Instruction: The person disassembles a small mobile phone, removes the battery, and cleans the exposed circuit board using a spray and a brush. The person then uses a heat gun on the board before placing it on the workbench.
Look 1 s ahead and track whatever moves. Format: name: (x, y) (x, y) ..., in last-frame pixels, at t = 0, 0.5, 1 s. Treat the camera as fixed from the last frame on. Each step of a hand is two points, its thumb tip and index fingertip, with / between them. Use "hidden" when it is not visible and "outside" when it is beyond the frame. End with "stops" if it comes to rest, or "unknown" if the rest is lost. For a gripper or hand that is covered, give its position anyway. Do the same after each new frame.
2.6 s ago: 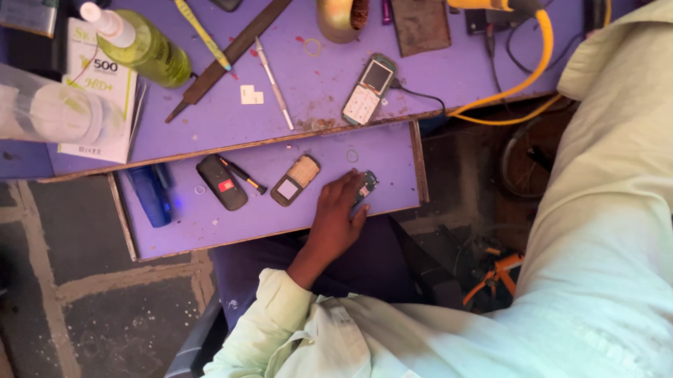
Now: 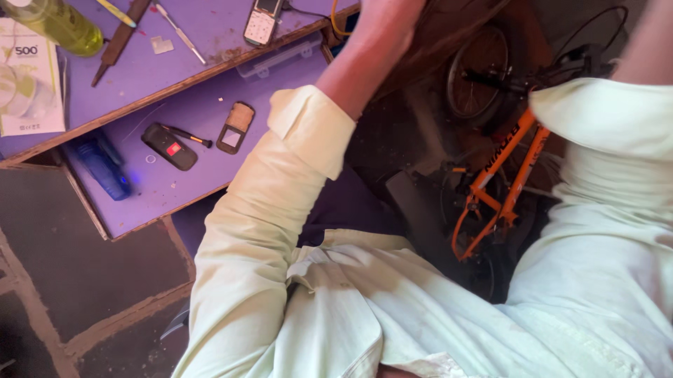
right hand: (633, 31)/(644, 17) (666, 125)/outside (630, 161)/(628, 136)

